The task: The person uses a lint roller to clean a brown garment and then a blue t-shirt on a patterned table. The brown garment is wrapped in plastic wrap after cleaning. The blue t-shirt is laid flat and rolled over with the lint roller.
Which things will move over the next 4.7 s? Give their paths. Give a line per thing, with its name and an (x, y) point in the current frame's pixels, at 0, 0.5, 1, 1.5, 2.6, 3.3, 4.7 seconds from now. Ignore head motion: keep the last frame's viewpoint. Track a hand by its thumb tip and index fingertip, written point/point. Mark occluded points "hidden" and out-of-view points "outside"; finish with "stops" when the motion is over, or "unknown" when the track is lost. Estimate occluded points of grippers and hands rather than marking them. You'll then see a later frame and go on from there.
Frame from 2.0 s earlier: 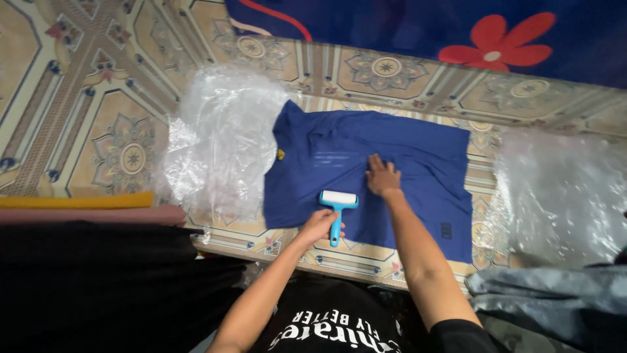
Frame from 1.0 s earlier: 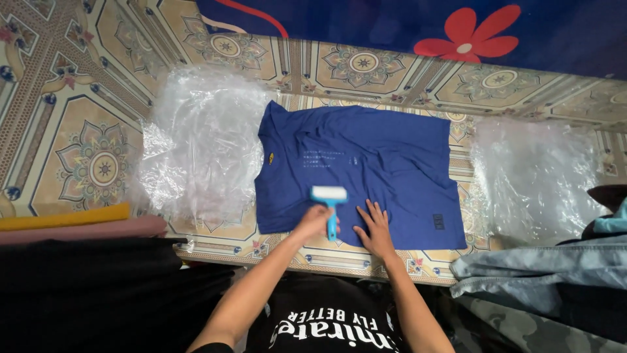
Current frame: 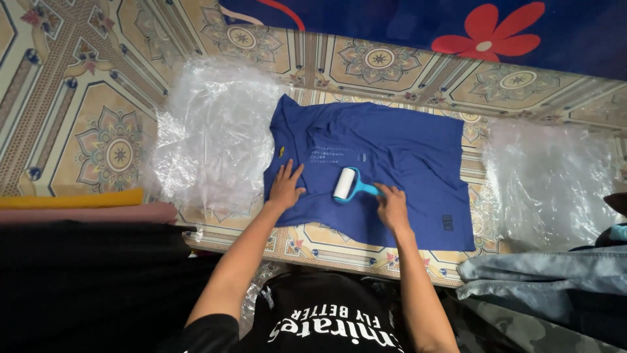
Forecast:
blue and white lint roller: (355, 186) (358, 175) (310, 180) (289, 147) (361, 184) (429, 200) (405, 193)
blue t-shirt: (368, 172) (369, 165) (366, 168) (366, 168) (366, 168) (366, 168) (361, 182)
left hand: (304, 189)/(302, 165) (300, 172)/(304, 145) (328, 183)/(328, 189) (291, 157)/(291, 161) (356, 197)/(358, 191) (332, 215)/(329, 192) (342, 220)/(345, 188)
right hand: (378, 197)/(373, 184) (378, 189)/(372, 176) (333, 190)/(325, 184) (379, 205)/(385, 188) (355, 193)/(357, 191) (431, 220)/(441, 208) (419, 189)/(419, 189)

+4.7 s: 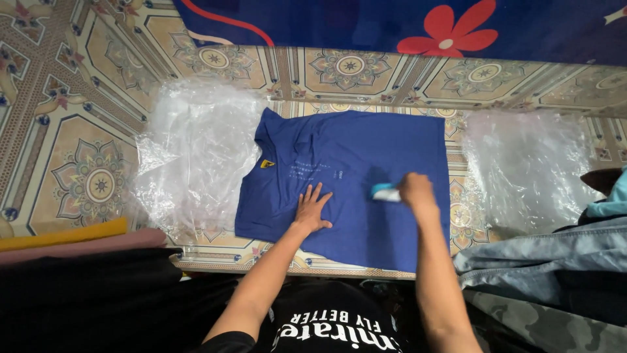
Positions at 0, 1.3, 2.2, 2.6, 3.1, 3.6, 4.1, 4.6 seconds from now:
blue and white lint roller: (389, 192) (320, 167) (333, 176) (333, 192) (307, 196) (291, 177) (311, 161) (386, 168)
left hand: (330, 226)/(330, 194) (310, 219)/(298, 196) (283, 128)/(271, 114) (289, 198)/(270, 179) (315, 196)/(315, 199) (301, 180)/(303, 181) (320, 164)/(322, 169) (322, 194)/(316, 172)
right hand: (402, 187)/(402, 186) (326, 175)/(326, 165) (353, 201)/(344, 182) (347, 211)/(335, 195) (315, 216)/(313, 201) (365, 222)/(370, 201) (351, 204)/(353, 193) (398, 191)/(402, 175)

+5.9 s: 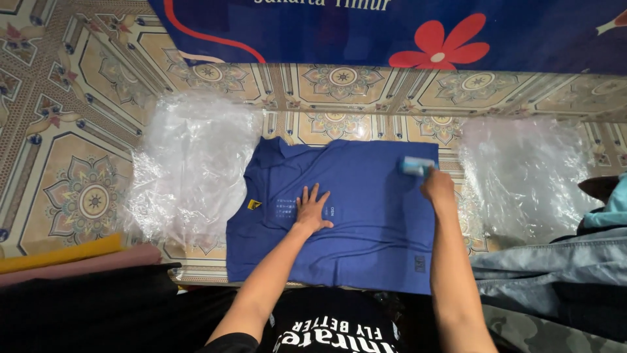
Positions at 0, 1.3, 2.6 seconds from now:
blue and white lint roller: (419, 169) (362, 174) (352, 197)
blue t-shirt: (336, 213) (339, 212) (350, 216)
left hand: (331, 226)/(328, 193) (331, 226)/(327, 192) (290, 177)/(290, 160)
right hand: (427, 185)/(428, 172) (371, 186)/(371, 173) (375, 216)/(359, 200)

